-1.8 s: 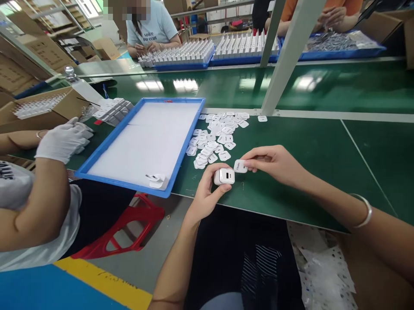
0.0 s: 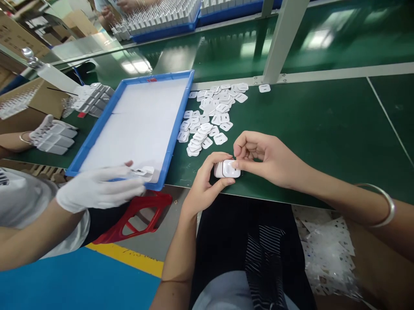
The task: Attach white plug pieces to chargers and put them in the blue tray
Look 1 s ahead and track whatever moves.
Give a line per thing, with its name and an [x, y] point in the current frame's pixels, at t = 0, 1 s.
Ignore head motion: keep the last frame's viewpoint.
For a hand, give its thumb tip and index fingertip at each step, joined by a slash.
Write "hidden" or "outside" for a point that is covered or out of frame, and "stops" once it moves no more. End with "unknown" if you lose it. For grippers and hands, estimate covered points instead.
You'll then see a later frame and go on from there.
white charger: [223, 170] [214, 175]
flat white plug cover: [231, 169] [214, 175]
left hand: [235, 181]/[233, 159] [227, 179]/[224, 169]
right hand: [232, 166]/[240, 160] [235, 137]/[237, 153]

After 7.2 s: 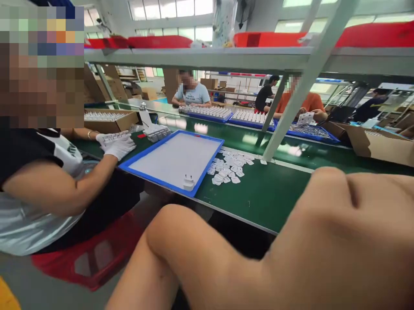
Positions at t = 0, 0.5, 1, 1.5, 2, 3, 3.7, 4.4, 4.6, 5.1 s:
white charger: hidden [259, 164] [257, 150] [268, 160] [272, 170] [273, 171] stops
flat white plug cover: [263, 162] [263, 163] [263, 165] [278, 173] [278, 172] [277, 173] stops

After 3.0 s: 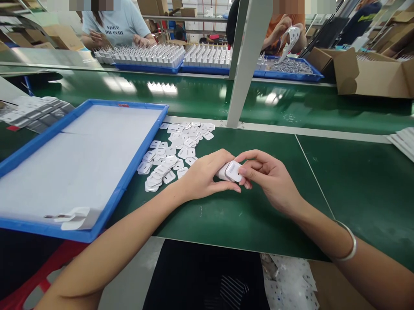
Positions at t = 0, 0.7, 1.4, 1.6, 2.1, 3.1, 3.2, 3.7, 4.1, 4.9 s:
white charger: [227, 171] [228, 173] [229, 175] [228, 174] [228, 174] [229, 173] [230, 173] [223, 170] [222, 176] [125, 197]
flat white plug cover: [234, 171] [235, 173] [236, 175] [235, 174] [235, 174] [233, 174] [234, 174] [223, 168] [221, 176] hidden
left hand: [243, 194]/[238, 170] [244, 196]/[239, 171] [244, 198]/[239, 173] [244, 198]/[239, 173] [244, 196]/[239, 173] [245, 195]/[238, 172] [244, 194]/[239, 171] [234, 178]/[232, 169] [237, 178]/[231, 178] [203, 140]/[202, 156]
right hand: [238, 170]/[237, 165] [237, 173]/[239, 167] [236, 175]/[242, 172] [235, 174]/[241, 172] [235, 172]/[241, 172] [234, 171]/[237, 172] [234, 171]/[237, 172] [258, 143]/[248, 158] [245, 151]/[240, 166] [256, 146]/[255, 157]

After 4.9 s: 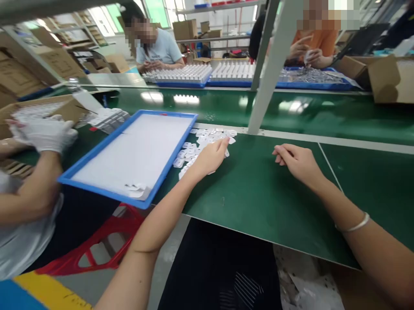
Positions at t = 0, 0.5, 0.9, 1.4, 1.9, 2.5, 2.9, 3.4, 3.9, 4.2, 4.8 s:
white charger: [171, 176] [136, 180] [129, 188] stops
white charger: hidden hidden hidden [228, 190] [196, 175] [211, 186] [209, 189] stops
flat white plug cover: hidden hidden hidden hidden [217, 157] [224, 182] [217, 187] [221, 190] [217, 191] stops
left hand: [230, 139]/[227, 153] [151, 170]/[139, 176] [157, 160]/[146, 167] [230, 193]/[232, 180] [209, 181]/[200, 167] [223, 195]/[215, 180] [216, 196]/[217, 182] [217, 198]/[219, 183] stops

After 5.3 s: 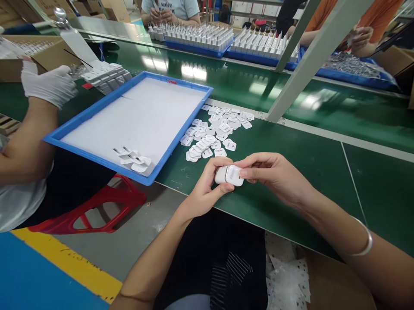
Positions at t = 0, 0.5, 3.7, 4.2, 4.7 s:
white charger: [223, 175] [223, 176] [116, 156] [112, 156] [112, 156]
white charger: hidden hidden hidden [216, 168] [208, 176]
left hand: [234, 187]/[234, 168] [235, 188]/[236, 169] [133, 128]/[126, 134] [226, 179]/[222, 167] [222, 183]/[206, 168]

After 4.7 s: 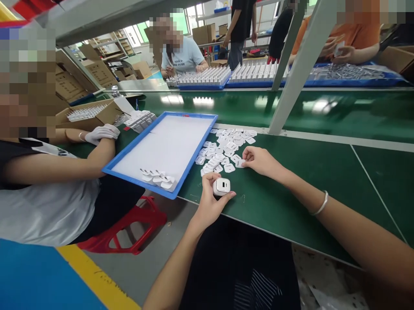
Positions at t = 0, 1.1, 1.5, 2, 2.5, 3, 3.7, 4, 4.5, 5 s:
white charger: [222, 186] [224, 189] [225, 190] [227, 191] [218, 188] [206, 191] [158, 168] [158, 171] [165, 173] [177, 176]
flat white plug cover: [240, 163] [230, 189] [231, 192] [232, 193] [218, 190] [207, 192] hidden hidden hidden hidden
left hand: [234, 192]/[220, 180] [234, 201]/[233, 186] [236, 203]/[234, 186] [238, 205]/[237, 186] [223, 202]/[226, 186] [214, 186]/[216, 188] [172, 166]/[166, 170] [170, 171]/[166, 169] [177, 171]/[173, 170] [195, 156]/[195, 142]
right hand: [242, 166]/[244, 161] [229, 189]/[228, 186] [231, 192]/[229, 182] [230, 194]/[233, 181] [235, 168]/[229, 177] [238, 169]/[232, 177] [237, 174]/[233, 179] [235, 176]/[231, 180] [235, 178]/[231, 181] [235, 179]/[230, 181]

